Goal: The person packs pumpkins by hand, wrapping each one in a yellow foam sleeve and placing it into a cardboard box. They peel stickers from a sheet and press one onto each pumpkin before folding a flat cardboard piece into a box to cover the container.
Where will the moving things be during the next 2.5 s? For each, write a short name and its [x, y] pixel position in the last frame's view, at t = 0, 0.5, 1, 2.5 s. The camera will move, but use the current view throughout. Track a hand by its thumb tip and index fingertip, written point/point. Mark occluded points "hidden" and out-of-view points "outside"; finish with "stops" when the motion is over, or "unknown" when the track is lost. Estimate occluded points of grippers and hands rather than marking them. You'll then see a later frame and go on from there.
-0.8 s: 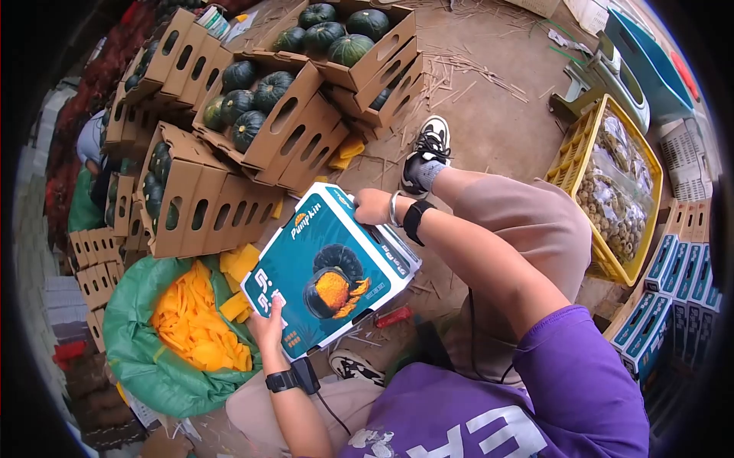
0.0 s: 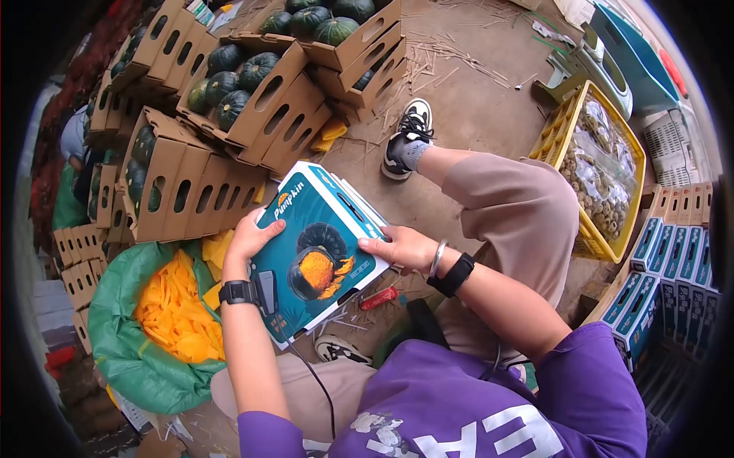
teal pumpkin gift box: [315, 254] [317, 249] [321, 237] [308, 254]
left hand: [285, 225]/[258, 206] [299, 206]/[288, 199] [303, 181]/[313, 182] [238, 275]/[244, 282]
right hand: [359, 237]/[374, 243] [356, 235]/[363, 210] [316, 203]/[331, 173] [333, 195]/[352, 201]

